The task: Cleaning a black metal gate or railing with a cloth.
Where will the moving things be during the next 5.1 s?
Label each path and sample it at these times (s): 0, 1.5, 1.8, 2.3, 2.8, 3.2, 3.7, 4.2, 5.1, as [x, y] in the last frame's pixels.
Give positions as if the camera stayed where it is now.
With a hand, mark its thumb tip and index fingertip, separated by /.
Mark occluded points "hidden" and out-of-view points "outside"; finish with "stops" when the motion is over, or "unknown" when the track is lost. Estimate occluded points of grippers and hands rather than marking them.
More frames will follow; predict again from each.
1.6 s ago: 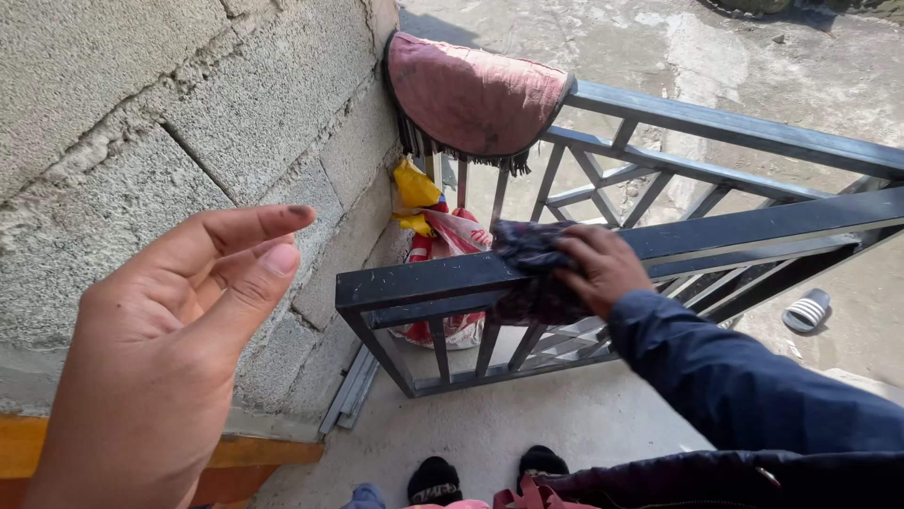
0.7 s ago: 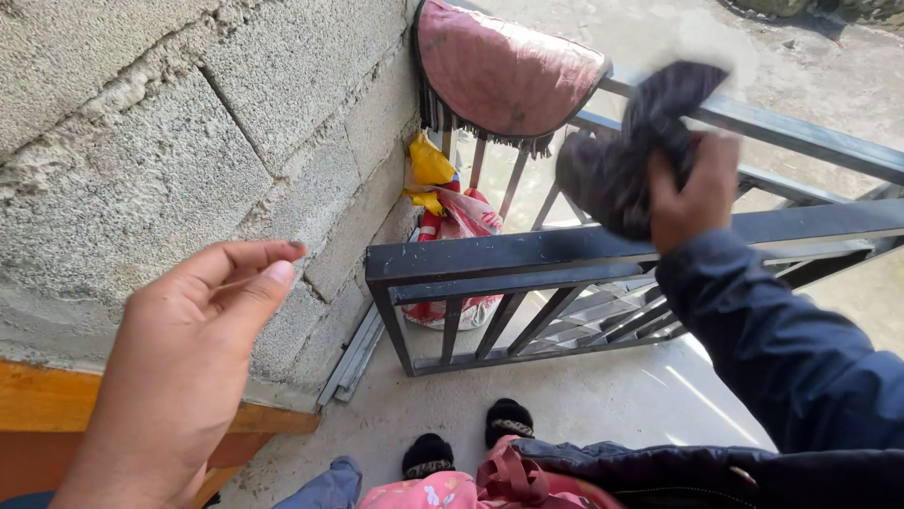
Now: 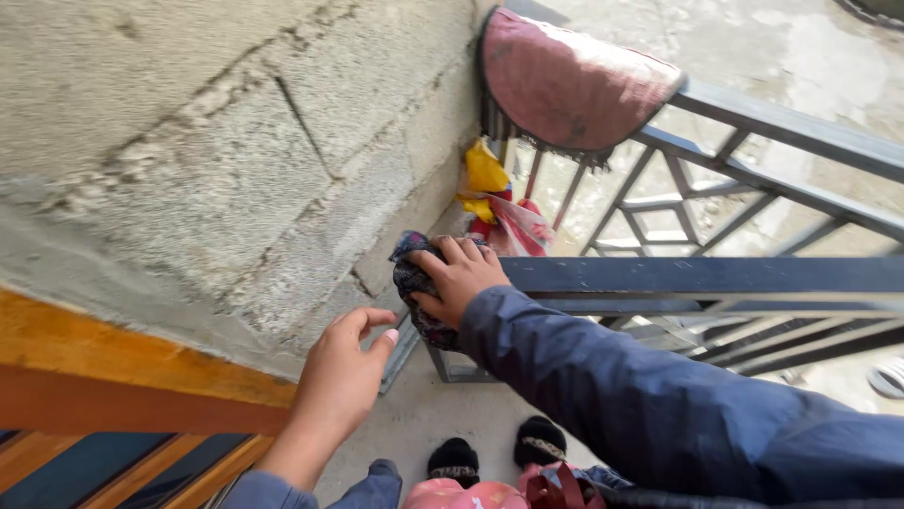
dark patterned cloth: [421, 287] [688, 274] [478, 274] [501, 271] [576, 270] [398, 272] [762, 269] [505, 249] [603, 255]
left hand: [393, 335]/[390, 323] [367, 331]/[362, 280] [360, 341]/[355, 285] [361, 325]/[355, 281] [348, 335]/[357, 273] [368, 336]/[377, 282] [364, 324]/[358, 273] [355, 271]/[343, 285] [336, 259]/[344, 267]
right hand: [417, 301]/[418, 253] [696, 262]/[687, 235] [478, 291]/[469, 247] [523, 308]/[499, 262] [573, 273]/[576, 233] [424, 313]/[386, 275] [771, 266]/[769, 234] [475, 298]/[475, 252] [594, 278]/[599, 246]

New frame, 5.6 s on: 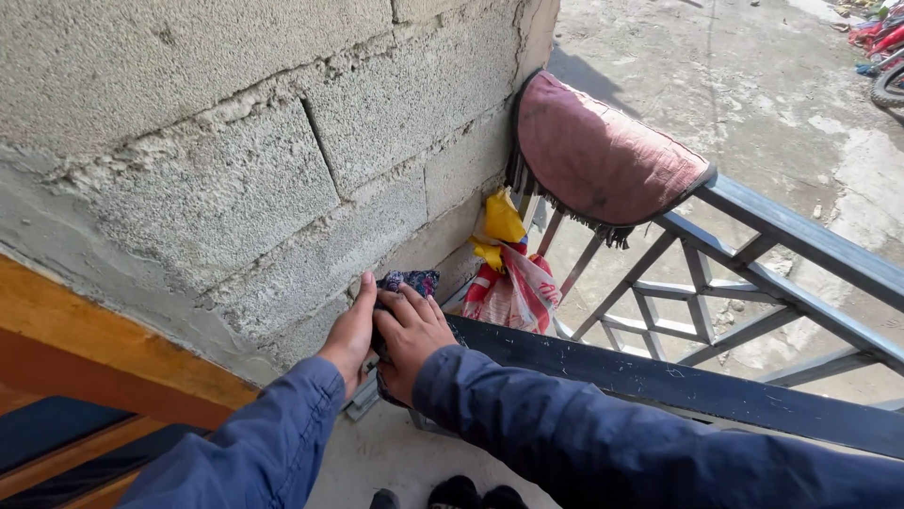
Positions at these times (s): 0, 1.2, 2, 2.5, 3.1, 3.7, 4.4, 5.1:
dark patterned cloth: [404, 293] [625, 364] [486, 336] [825, 413] [514, 326] [797, 412] outside [739, 368]
left hand: [366, 276]/[380, 303] [363, 295]/[358, 312] [370, 302]/[372, 317] [368, 300]/[366, 314] [359, 294]/[353, 309] [299, 310]/[309, 318] [329, 317]/[334, 315] [375, 296]/[373, 299]
right hand: [386, 368]/[369, 308] [630, 377]/[639, 336] [495, 385]/[490, 340] [838, 418]/[834, 387] [516, 369]/[510, 321] [821, 450]/[796, 405] outside [692, 395]/[710, 367]

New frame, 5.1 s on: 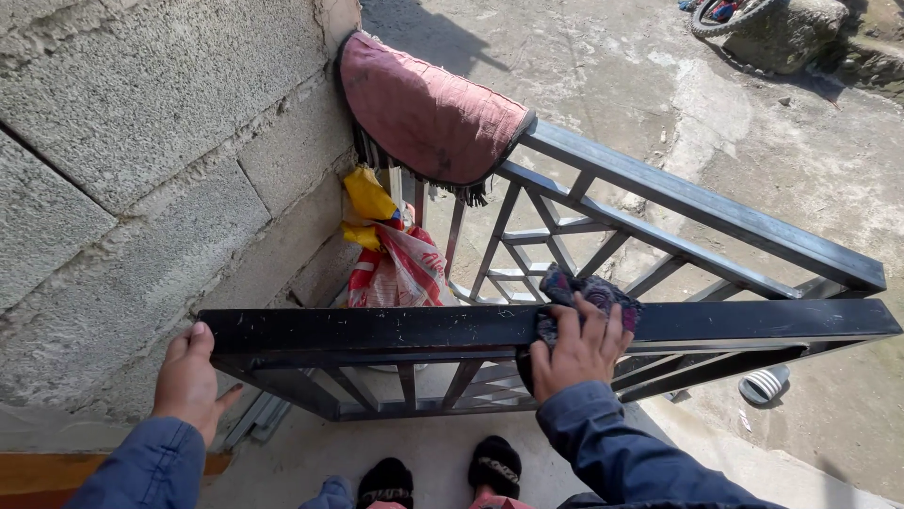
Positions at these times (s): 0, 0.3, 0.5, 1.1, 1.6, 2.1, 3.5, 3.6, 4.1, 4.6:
dark patterned cloth: [576, 308] [441, 297] [441, 327] [689, 328] [430, 336] [491, 331] [455, 321] [510, 318] [801, 313] [717, 315]
left hand: [196, 325]/[208, 326] [201, 320]/[209, 322] [190, 328]/[196, 330] [194, 341]/[205, 344] [194, 341]/[209, 339] [190, 344]/[202, 346] [186, 330]/[200, 333] [183, 331]/[195, 335] [175, 339]/[180, 341] [165, 342]/[170, 342]
right hand: [541, 343]/[555, 313] [422, 352]/[419, 308] [445, 342]/[439, 305] [704, 302]/[697, 280] [426, 325]/[436, 290] [493, 341]/[486, 310] [462, 336]/[452, 288] [520, 327]/[515, 282] [811, 309]/[826, 286] unknown

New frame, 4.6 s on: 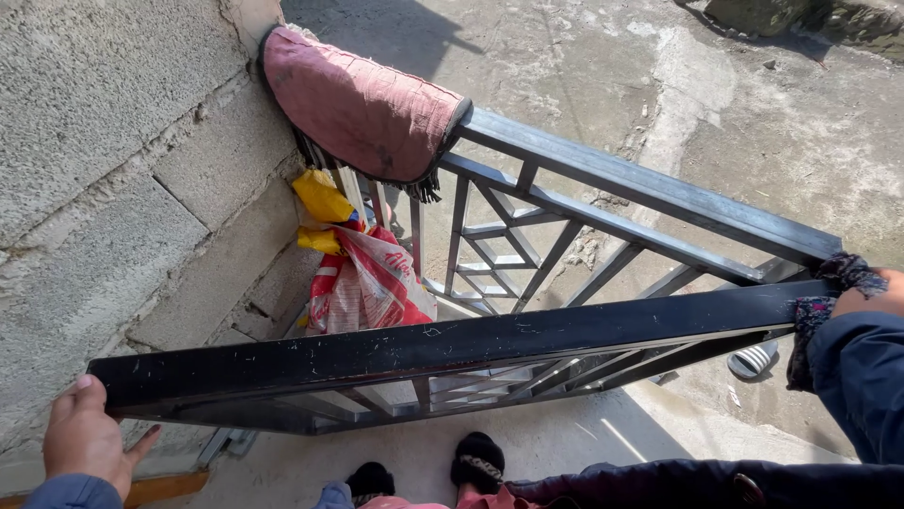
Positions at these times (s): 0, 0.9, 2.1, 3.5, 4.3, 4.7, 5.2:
dark patterned cloth: [686, 306] [486, 327] [389, 335] [427, 322] [535, 283] [328, 320] [713, 267]
left hand: [87, 380]/[99, 376] [114, 360]/[127, 354] [86, 376]/[97, 374] [105, 356]/[117, 355] [106, 368]/[124, 368] [108, 361]/[127, 364] [95, 377]/[110, 378]

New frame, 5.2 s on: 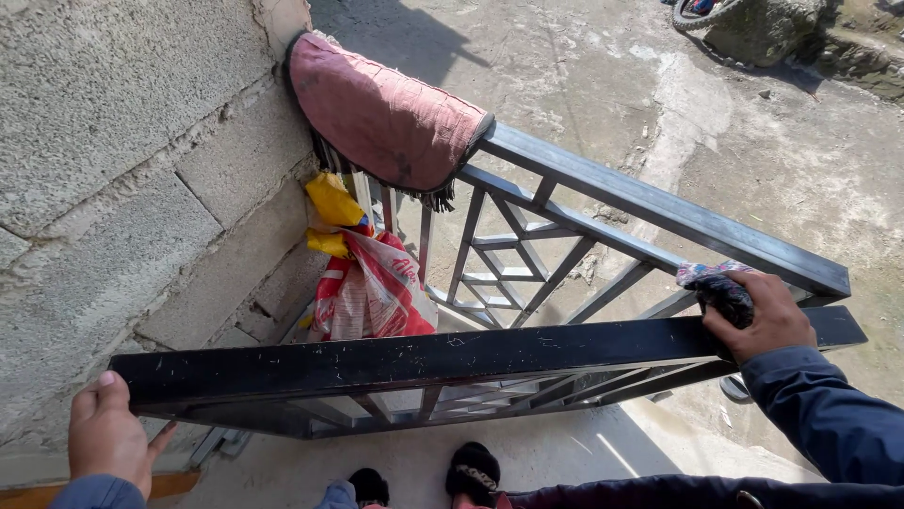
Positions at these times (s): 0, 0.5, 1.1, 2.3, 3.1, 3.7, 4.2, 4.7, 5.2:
dark patterned cloth: [718, 290] [547, 291] [479, 317] [656, 293] [177, 344] [471, 337] [465, 320] [309, 356] [615, 345]
left hand: [104, 377]/[117, 378] [125, 368]/[143, 369] [113, 373]/[126, 377] [147, 357]/[166, 342] [112, 350]/[202, 340] [156, 366]/[190, 348] [164, 360]/[190, 342] [173, 358]/[195, 340] [203, 353]/[210, 333]
right hand: [699, 314]/[723, 275] [527, 320]/[560, 280] [483, 367]/[487, 310] [632, 309]/[675, 286] [183, 387]/[170, 328] [492, 390]/[479, 335] [455, 357]/[472, 304] [345, 411]/[316, 363] [577, 376]/[623, 346]

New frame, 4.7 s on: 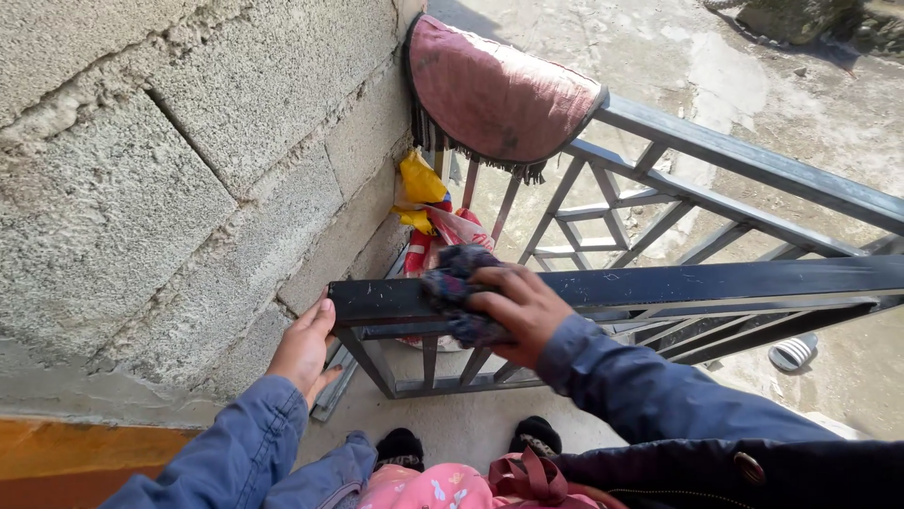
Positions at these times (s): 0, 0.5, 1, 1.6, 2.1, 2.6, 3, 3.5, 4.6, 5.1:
dark patterned cloth: [460, 293] [719, 286] [425, 337] [551, 335] [425, 350] [479, 343] [594, 334] [599, 332] [518, 331] [384, 346]
left hand: [328, 301]/[331, 291] [343, 300]/[337, 286] [346, 301]/[342, 290] [346, 304]/[344, 295] [349, 302]/[347, 293] [349, 303]/[350, 300] stops
right hand: [492, 342]/[473, 297] [679, 317]/[728, 286] [424, 344]/[438, 304] [567, 364]/[554, 318] [430, 368]/[433, 320] [486, 370]/[480, 321] [587, 354]/[604, 313] [596, 348]/[611, 317] [518, 353]/[521, 315] [389, 365]/[383, 325]

